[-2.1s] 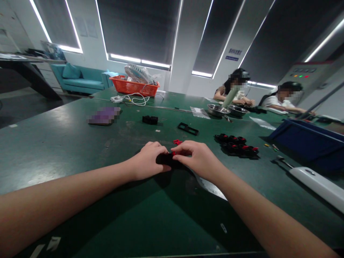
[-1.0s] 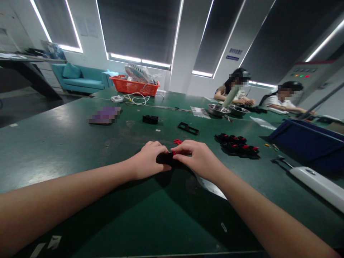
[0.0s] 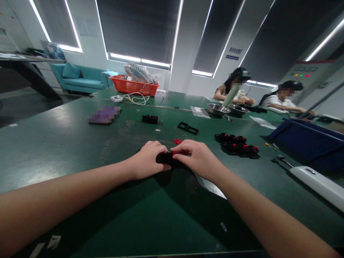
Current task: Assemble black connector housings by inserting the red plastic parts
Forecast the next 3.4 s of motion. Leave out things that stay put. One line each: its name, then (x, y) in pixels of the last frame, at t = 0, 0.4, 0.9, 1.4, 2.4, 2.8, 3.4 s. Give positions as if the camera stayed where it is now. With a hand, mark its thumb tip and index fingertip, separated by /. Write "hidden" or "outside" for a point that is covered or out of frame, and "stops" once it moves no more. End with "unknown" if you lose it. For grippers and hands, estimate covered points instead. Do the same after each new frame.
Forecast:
black housing with red inserts: (250, 150) (250, 150) (250, 150) (250, 150) (250, 150) (254, 158) (258, 166)
right hand: (174, 155)/(169, 154) (175, 156)/(170, 154) (175, 155)/(169, 154) (175, 155)/(169, 153) (182, 147)/(179, 142) (227, 146)/(218, 146) (266, 163)/(250, 162)

